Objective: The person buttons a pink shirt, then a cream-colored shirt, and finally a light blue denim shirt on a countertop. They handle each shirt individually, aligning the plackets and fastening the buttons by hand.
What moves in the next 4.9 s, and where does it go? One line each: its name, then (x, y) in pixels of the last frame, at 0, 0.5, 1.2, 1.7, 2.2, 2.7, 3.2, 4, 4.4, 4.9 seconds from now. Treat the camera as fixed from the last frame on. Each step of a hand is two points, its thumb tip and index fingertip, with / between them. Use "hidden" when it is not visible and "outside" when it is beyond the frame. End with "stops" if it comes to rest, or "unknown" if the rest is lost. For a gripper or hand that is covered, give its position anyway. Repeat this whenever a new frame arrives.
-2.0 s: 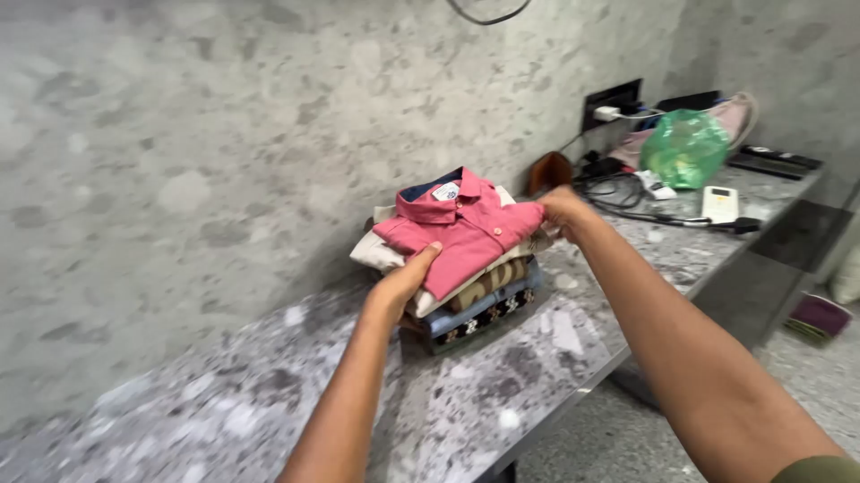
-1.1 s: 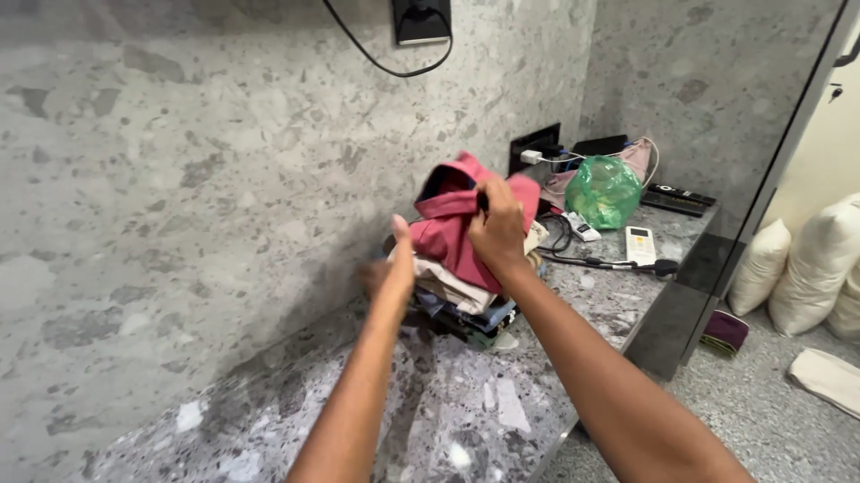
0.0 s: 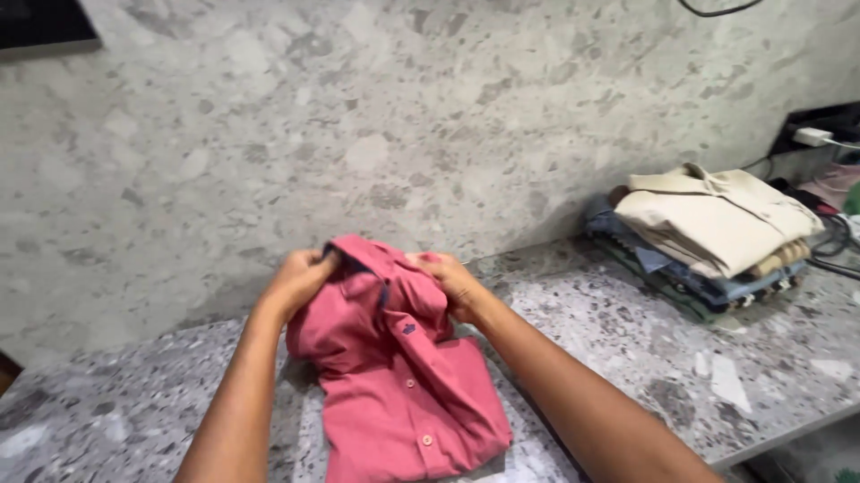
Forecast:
pink button-up shirt: (400, 365) (406, 374) (388, 370) (385, 360) (425, 370) (417, 370) stops
left hand: (336, 253)/(329, 269) (287, 350)/(307, 350) (269, 332)/(276, 336) (346, 325)/(352, 320) (327, 285)/(328, 284) (357, 314)/(349, 316) (365, 300)/(363, 314) (368, 308)/(366, 308) stops
right hand: (412, 261)/(400, 260) (465, 243)/(462, 255) (453, 277)/(459, 269) (384, 336)/(408, 286) (455, 324)/(424, 321) (366, 304)/(375, 302) (369, 295)/(374, 302) (370, 294)/(373, 302) (366, 302)/(370, 303) (383, 295)/(385, 306)

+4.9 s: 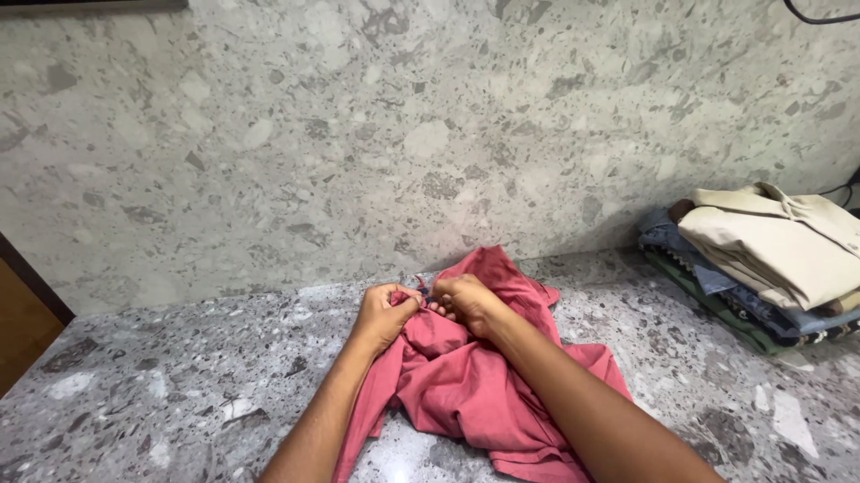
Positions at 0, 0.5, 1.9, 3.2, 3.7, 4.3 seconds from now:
right hand: (434, 287)/(435, 298) (430, 287)/(428, 299) (433, 288)/(432, 300) (425, 303)/(426, 307) (437, 290)/(435, 298) (430, 293)/(432, 303)

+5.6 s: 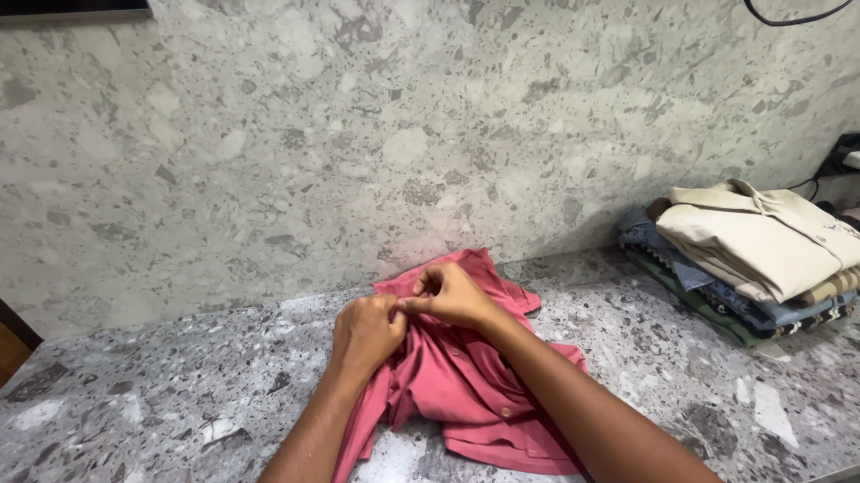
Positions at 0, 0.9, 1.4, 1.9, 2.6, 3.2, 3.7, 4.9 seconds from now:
pink button-up shirt: (447, 365) (442, 362) (442, 361) (440, 362) (434, 358) stops
left hand: (403, 308)/(395, 314) (411, 309)/(401, 311) (398, 311)/(406, 309) (439, 331)/(422, 321) (406, 307)/(401, 300) (419, 311)/(404, 306) (410, 307)/(417, 306) (400, 306)/(400, 299)
right hand: (403, 302)/(419, 303) (423, 297)/(420, 306) (423, 293)/(422, 301) (427, 276)/(425, 278) (407, 304)/(427, 310) (411, 289)/(416, 297) (412, 284)/(414, 293) (410, 303)/(416, 299)

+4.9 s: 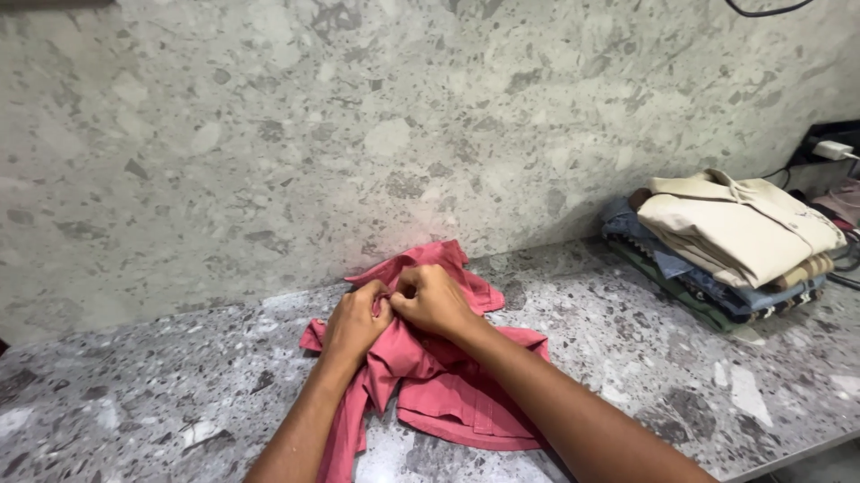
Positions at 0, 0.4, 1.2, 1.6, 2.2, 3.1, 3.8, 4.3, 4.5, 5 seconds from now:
left hand: (388, 299)/(387, 292) (391, 302)/(388, 302) (428, 348)/(409, 339) (404, 315)/(395, 310) (393, 306)/(393, 299) (389, 301)/(395, 294) (434, 328)/(423, 305) (422, 317)/(416, 307) (398, 297)/(394, 294) (395, 292)/(393, 305)
right hand: (398, 295)/(403, 292) (411, 281)/(412, 290) (408, 265)/(410, 272) (393, 288)/(409, 282) (389, 302)/(403, 295) (403, 296)/(413, 296) (422, 261)/(424, 268) (414, 261)/(413, 267) (395, 277)/(404, 274) (401, 304)/(404, 293)

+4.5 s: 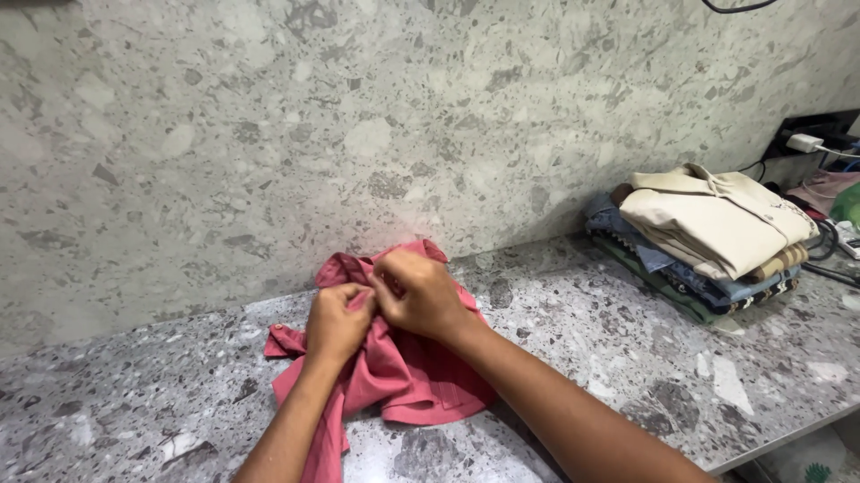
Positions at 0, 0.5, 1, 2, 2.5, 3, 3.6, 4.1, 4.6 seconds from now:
left hand: (377, 293)/(373, 290) (373, 288)/(371, 302) (374, 293)/(366, 284) (382, 295)/(378, 288) (377, 301)/(378, 295) (360, 293)/(361, 292) (411, 314)/(401, 304) (377, 298)/(375, 297) (379, 302)/(377, 300)
right hand: (372, 273)/(381, 270) (380, 301)/(382, 289) (385, 294)/(393, 292) (391, 279)/(391, 290) (389, 291)/(389, 295) (413, 253)/(411, 257) (394, 255)/(392, 260) (376, 292)/(396, 290) (387, 295)/(391, 294)

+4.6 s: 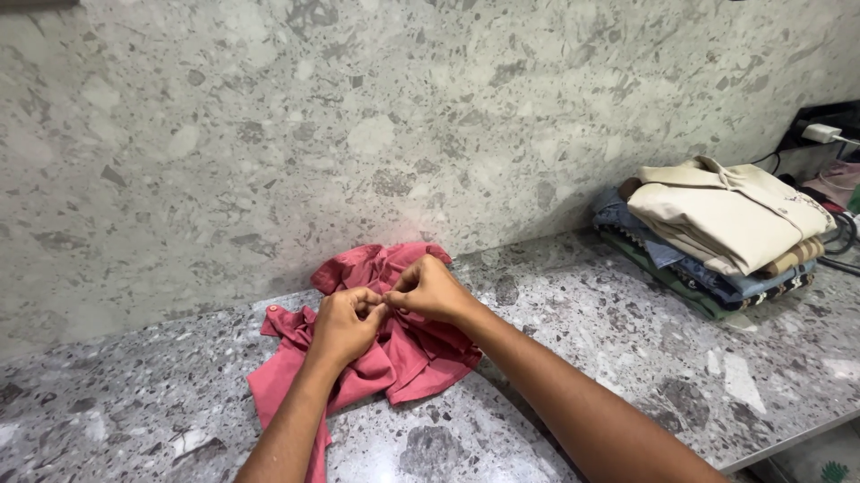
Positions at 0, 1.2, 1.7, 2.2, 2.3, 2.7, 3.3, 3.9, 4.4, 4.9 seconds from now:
pink button-up shirt: (376, 335) (376, 338) (374, 339) (373, 337) (373, 336) (372, 336) (379, 337) (388, 350) (393, 361) (397, 368)
left hand: (383, 306)/(382, 304) (380, 295)/(383, 301) (379, 297)/(383, 303) (377, 299)/(380, 309) (375, 296)/(378, 306) (375, 294)/(380, 301) (383, 294)/(389, 296) (473, 352)/(495, 336) (278, 322)/(280, 306) (406, 354)/(377, 270)
right hand: (391, 298)/(395, 297) (390, 292)/(402, 297) (387, 294)/(394, 297) (389, 298)/(391, 299) (391, 293)/(390, 294) (390, 290)/(391, 287) (390, 291)/(387, 288) (444, 257)/(436, 254) (408, 325)/(396, 316) (377, 288)/(376, 297)

